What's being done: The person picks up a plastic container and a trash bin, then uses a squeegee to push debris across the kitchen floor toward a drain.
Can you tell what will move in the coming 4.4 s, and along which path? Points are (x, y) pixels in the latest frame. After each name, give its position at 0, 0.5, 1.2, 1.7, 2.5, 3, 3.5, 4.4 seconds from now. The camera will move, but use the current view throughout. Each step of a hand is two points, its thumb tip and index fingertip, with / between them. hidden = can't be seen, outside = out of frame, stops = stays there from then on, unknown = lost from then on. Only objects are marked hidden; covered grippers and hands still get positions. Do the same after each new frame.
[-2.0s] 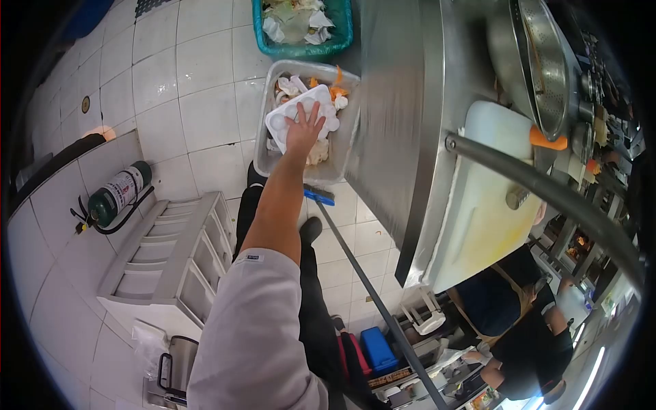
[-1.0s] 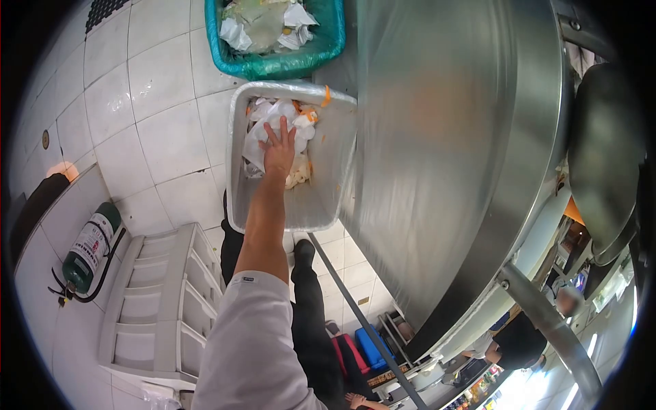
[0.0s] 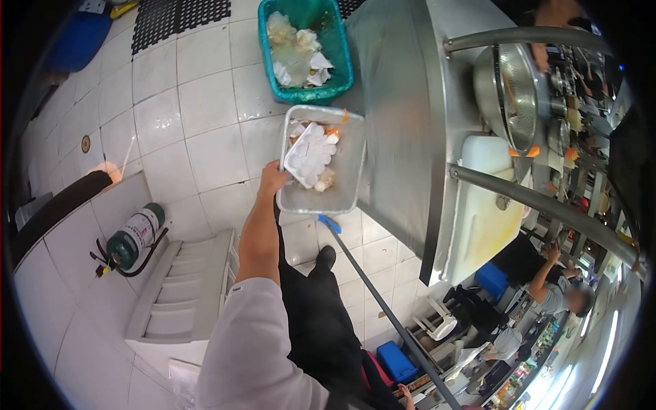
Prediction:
translucent white plastic bin: (322, 160) (236, 180) (182, 222) (197, 208) (185, 231) (182, 232) (188, 240) (193, 242)
blue squeegee with long gray handle: (381, 302) (413, 327) (469, 408) (382, 331) (391, 305) (373, 283) (371, 236) (364, 281)
left hand: (289, 172)/(287, 164) (207, 221)/(206, 212) (176, 256)/(176, 242) (186, 242)/(188, 229) (178, 269)/(176, 254) (179, 269)/(177, 254) (183, 276)/(181, 261) (186, 278)/(183, 265)
right hand: outside outside outside (393, 379)/(400, 364) (395, 340)/(400, 329) (380, 344)/(383, 339) (382, 294)/(383, 278) (379, 341)/(378, 327)

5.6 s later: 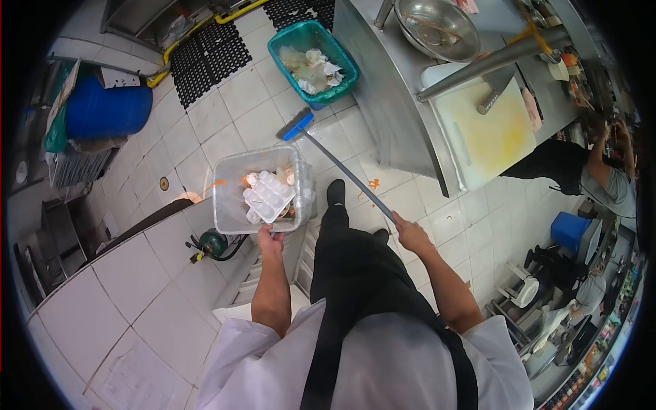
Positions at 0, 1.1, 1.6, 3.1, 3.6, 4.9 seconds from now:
translucent white plastic bin: (262, 191) (351, 141) (356, 150) stops
trash bin with teal liner: (313, 64) (313, 64) (313, 64) (266, 91) (305, 70) (342, 87)
blue squeegee with long gray handle: (351, 176) (399, 242) (400, 251) (396, 232) (398, 225) (475, 278)
left hand: (269, 225)/(266, 222) (335, 163)/(335, 157) (300, 106)/(303, 111) (281, 128)/(274, 127) (304, 107)/(295, 105) (433, 250)/(430, 229)
right hand: (400, 229)/(395, 212) (432, 324)/(436, 321) (426, 327)/(429, 325) (445, 312)/(452, 317) (442, 303)/(453, 307) (528, 336)/(533, 326)

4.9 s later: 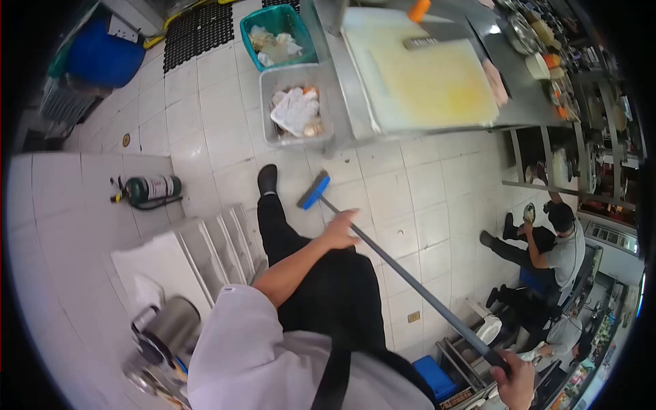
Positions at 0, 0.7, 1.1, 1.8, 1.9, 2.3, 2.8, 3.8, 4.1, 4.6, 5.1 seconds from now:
blue squeegee with long gray handle: (402, 272) (425, 351) (463, 308) (507, 272) (520, 277) (531, 249) (528, 246) (533, 286) (538, 277) (527, 291) (531, 297)
left hand: (357, 239)/(355, 211) (380, 270)/(379, 269) (433, 283)/(437, 279) (475, 257)/(477, 252) (487, 263)/(490, 258) (498, 230)/(499, 223) (510, 235)/(509, 227) (508, 272)/(506, 266) (508, 256)/(506, 251) (502, 274)/(498, 271) (499, 275)/(493, 272)
right hand: (489, 374)/(498, 358) (460, 376)/(459, 374) (522, 377)/(514, 377) (553, 308)/(549, 313) (565, 309)/(562, 313) (576, 283)/(568, 287) (556, 286)/(551, 290) (572, 318)/(567, 322) (580, 313)/(574, 315) (565, 318)/(561, 320) (570, 331)/(565, 329)

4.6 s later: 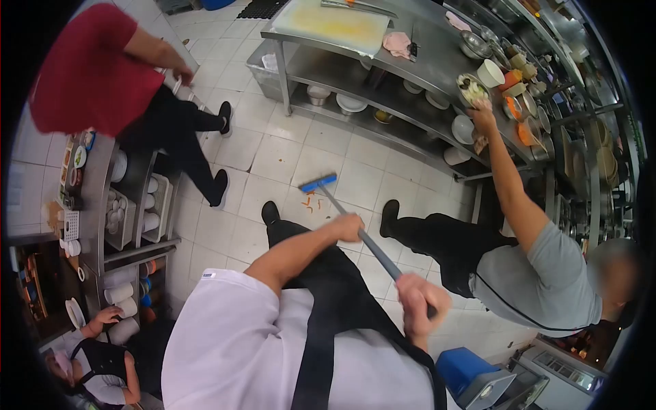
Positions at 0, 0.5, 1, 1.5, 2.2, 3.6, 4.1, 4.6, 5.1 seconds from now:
blue squeegee with long gray handle: (369, 242) (348, 210) (290, 217) (198, 189) (158, 187) (233, 266) (290, 306) (323, 332) (333, 333)
left hand: (360, 240)/(356, 234) (340, 211)/(336, 204) (303, 223)/(302, 216) (245, 196)/(253, 183) (190, 178)/(190, 181) (255, 241)/(249, 246) (299, 269)/(292, 267) (329, 312)/(324, 305) (359, 308)/(353, 298)
right hand: (416, 288)/(411, 302) (397, 272)/(392, 278) (277, 250)/(285, 269) (120, 204)/(138, 222) (119, 207)/(128, 211) (220, 315)/(238, 318) (290, 385)/(307, 385) (334, 403)/(345, 399) outside

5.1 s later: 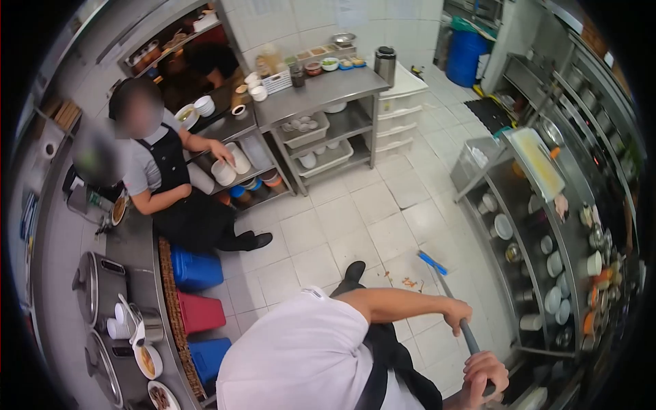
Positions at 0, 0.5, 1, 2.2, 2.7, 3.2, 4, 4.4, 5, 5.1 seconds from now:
blue squeegee with long gray handle: (460, 319) (442, 306) (440, 316) (371, 314) (315, 282) (301, 223) (350, 296) (383, 334) (385, 359) (374, 359)
left hand: (452, 336)/(453, 326) (440, 325)/(443, 317) (438, 331)/(431, 324) (386, 338)/(385, 335) (341, 311)/(336, 305) (342, 239)/(338, 235) (363, 292)/(362, 289) (378, 316)/(379, 312) (385, 344)/(386, 340) (377, 336)/(377, 332)
right hand: (480, 369)/(474, 373) (450, 319)/(446, 330) (487, 317)/(476, 326) (348, 322)/(343, 335) (286, 264)/(288, 283) (220, 203)/(235, 220) (339, 335)/(349, 342) (390, 394)/(400, 394) outside outside

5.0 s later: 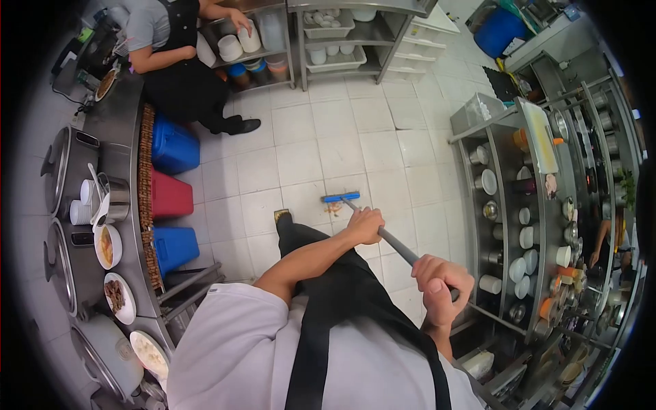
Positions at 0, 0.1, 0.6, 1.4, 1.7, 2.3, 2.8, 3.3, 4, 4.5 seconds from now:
blue squeegee with long gray handle: (390, 239) (382, 232) (299, 201) (216, 208) (258, 257) (364, 313) (272, 291) (309, 340) (262, 300) (301, 348)
left hand: (376, 237)/(377, 232) (371, 223)/(371, 219) (310, 206)/(310, 199) (232, 205)/(229, 199) (265, 248)/(263, 241) (361, 284)/(352, 284) (283, 278)/(266, 264) (320, 306)/(317, 301) (273, 280)/(268, 269) (314, 311)/(308, 311)
right hand: (430, 288)/(429, 293) (423, 292)/(422, 295) (298, 234)/(305, 245) (211, 239)/(217, 243) (263, 295)/(270, 300) (396, 385)/(402, 379) (294, 316)/(297, 322) outside (271, 355)/(277, 359) outside

